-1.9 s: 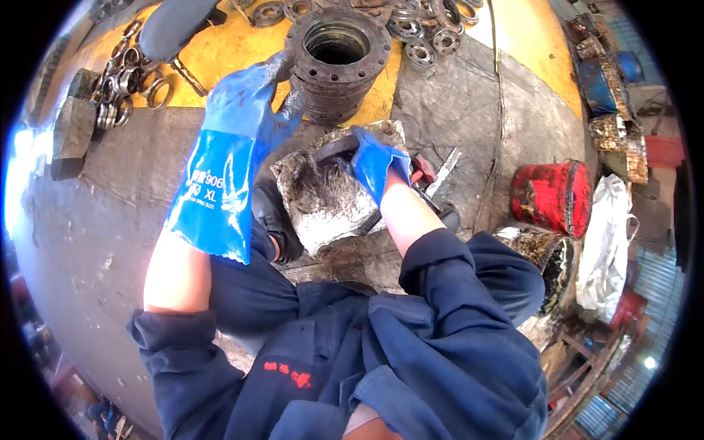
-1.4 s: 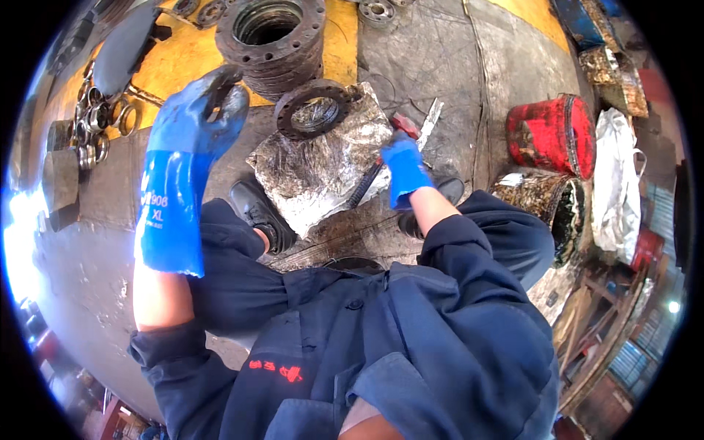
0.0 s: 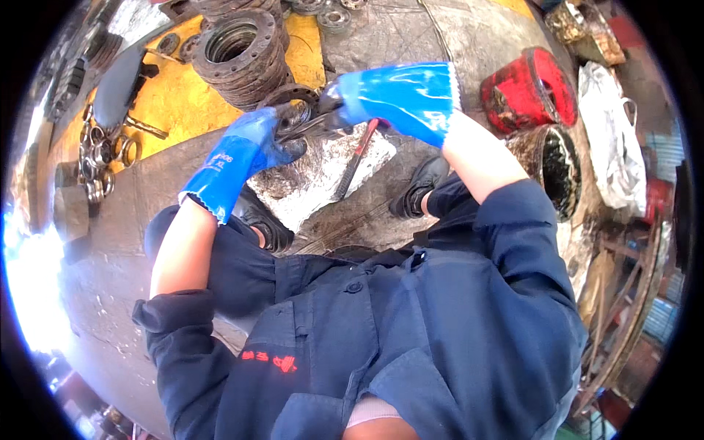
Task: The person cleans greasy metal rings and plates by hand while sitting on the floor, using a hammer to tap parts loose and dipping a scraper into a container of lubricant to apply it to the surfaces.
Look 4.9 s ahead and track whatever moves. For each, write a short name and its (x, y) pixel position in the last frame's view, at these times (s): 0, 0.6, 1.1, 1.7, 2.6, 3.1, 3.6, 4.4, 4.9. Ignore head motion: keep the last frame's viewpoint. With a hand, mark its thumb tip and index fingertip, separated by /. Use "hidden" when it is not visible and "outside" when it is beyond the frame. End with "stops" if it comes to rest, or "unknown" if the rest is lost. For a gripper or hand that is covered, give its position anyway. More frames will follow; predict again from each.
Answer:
dark metal flange ring: (290, 107) (290, 107) (290, 107) (290, 107) (290, 107) (290, 107) (290, 107) (300, 113) (287, 132)
red hammer with black grip: (359, 153) (359, 153) (362, 146) (370, 136) (334, 143) (368, 126) (382, 133) stops
flat metal scraper: (308, 124) (274, 113) (276, 129) (305, 123) (296, 132) (292, 136) (297, 138) (332, 147) (320, 131)
left hand: (293, 143)/(292, 115) (276, 125)/(270, 118) (277, 135)/(273, 122) (297, 133)/(292, 125) (300, 140)/(304, 127) (291, 156)/(291, 147) (298, 159)/(297, 158) (301, 86)/(294, 94) (274, 128)/(268, 121)
right hand: (332, 122)/(334, 114) (359, 148)/(361, 153) (356, 159)/(360, 155) (356, 133)/(357, 140) (321, 163)/(328, 172) (356, 135)/(362, 144) (318, 161)/(314, 141) (342, 142)/(346, 148) (335, 133)/(338, 136)

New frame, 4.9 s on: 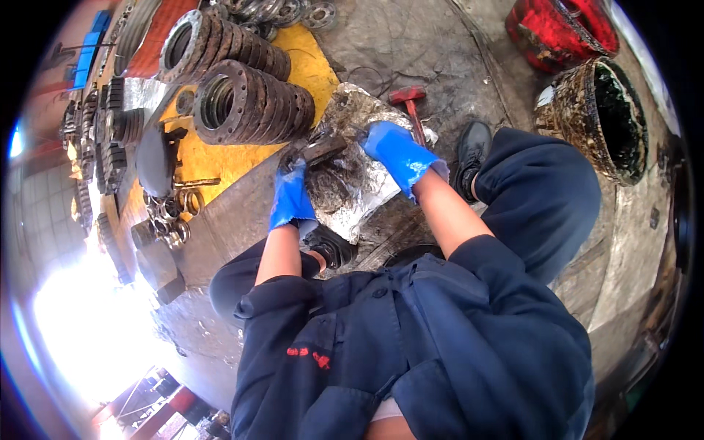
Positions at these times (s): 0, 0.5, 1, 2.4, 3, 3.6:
dark metal flange ring: (319, 152) (326, 165) (325, 174) (320, 168) stops
flat metal scraper: (354, 136) (350, 145) (339, 136) (329, 152) (364, 144) (368, 180)
left hand: (304, 155)/(298, 147) (302, 169)/(297, 162) (304, 183)/(310, 174) (291, 164)/(302, 155) (300, 156)/(305, 148) (297, 161)/(299, 152)
right hand: (364, 140)/(371, 139) (355, 151)/(357, 141) (338, 141)/(344, 130) (356, 155)/(345, 147) (383, 142)/(375, 139) (381, 170)/(382, 177)

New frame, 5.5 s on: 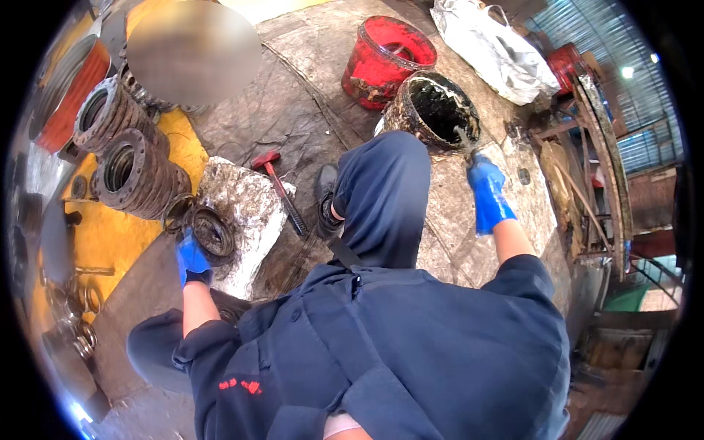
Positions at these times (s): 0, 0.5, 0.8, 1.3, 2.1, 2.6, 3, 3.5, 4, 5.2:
flat metal scraper: (466, 146) (474, 130) (276, 138) (219, 208) (228, 254) (230, 219) (247, 247) (231, 237) (228, 227) (229, 215)
left hand: (188, 228)/(197, 220) (201, 228)/(201, 216) (183, 235)/(190, 225) (179, 236)/(184, 227) (178, 234)/(184, 228) (179, 227)/(182, 219) (181, 229)/(186, 220) stops
right hand: (473, 157)/(475, 153) (487, 140)/(488, 138) (289, 140)/(290, 130) (226, 205)/(229, 206) (241, 254)/(235, 254) (241, 217)/(243, 219) (247, 233)/(247, 241) (245, 223)/(244, 230) (248, 217)/(250, 222) (246, 202)/(246, 212)

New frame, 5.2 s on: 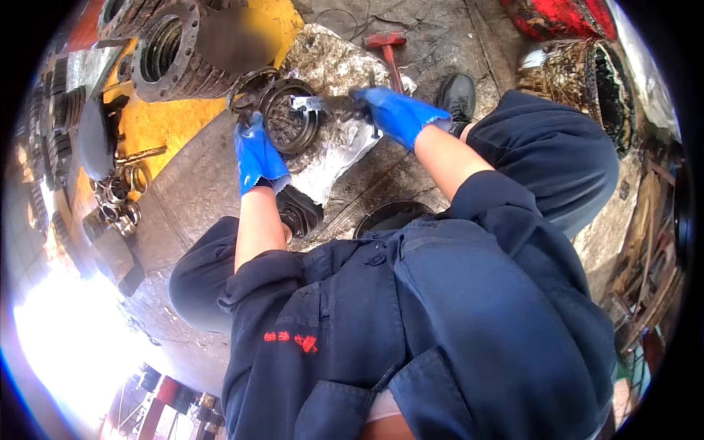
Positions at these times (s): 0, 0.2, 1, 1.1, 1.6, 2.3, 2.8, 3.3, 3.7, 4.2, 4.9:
dark metal flange ring: (288, 117) (289, 115) (281, 125) (285, 119) (294, 118) (283, 126) (284, 123) (282, 121) (280, 120) (275, 124) (279, 127)
flat metal scraper: (322, 104) (309, 94) outside hidden (610, 153) (457, 16) (317, 93) (287, 109) (334, 132) (332, 121) (319, 145)
left hand: (255, 117)/(261, 108) (254, 114)/(262, 105) (249, 116)/(261, 114) (251, 115)/(260, 113) (256, 116)/(270, 109) (259, 118)/(268, 104) (254, 120)/(259, 115) (238, 116)/(258, 111) (241, 114)/(256, 111) (240, 112)/(257, 111) (250, 117)/(258, 111)
right hand: (349, 94)/(346, 104) (320, 87)/(325, 92) (582, 7)/outside unknown

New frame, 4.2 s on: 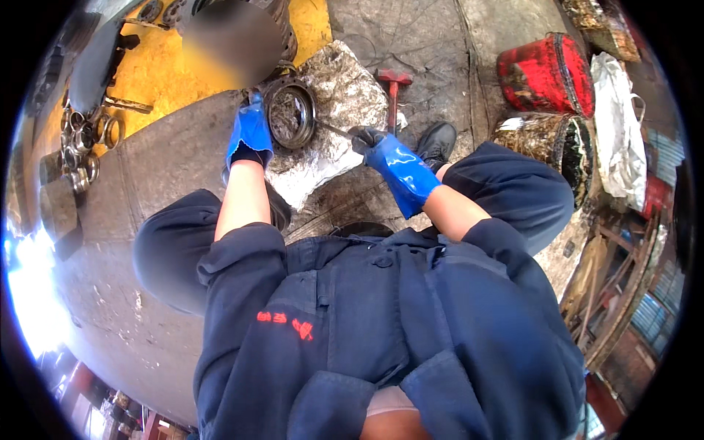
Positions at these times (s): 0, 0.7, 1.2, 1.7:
flat metal scraper: (337, 131) (319, 147) (323, 103) (322, 99)
left hand: (265, 88)/(275, 96) (272, 96)/(275, 96) (269, 100)/(269, 110) (271, 102)/(270, 109)
right hand: (357, 143)/(355, 140) (349, 142)/(348, 145) (359, 106)/(362, 111) (346, 108)/(342, 119)

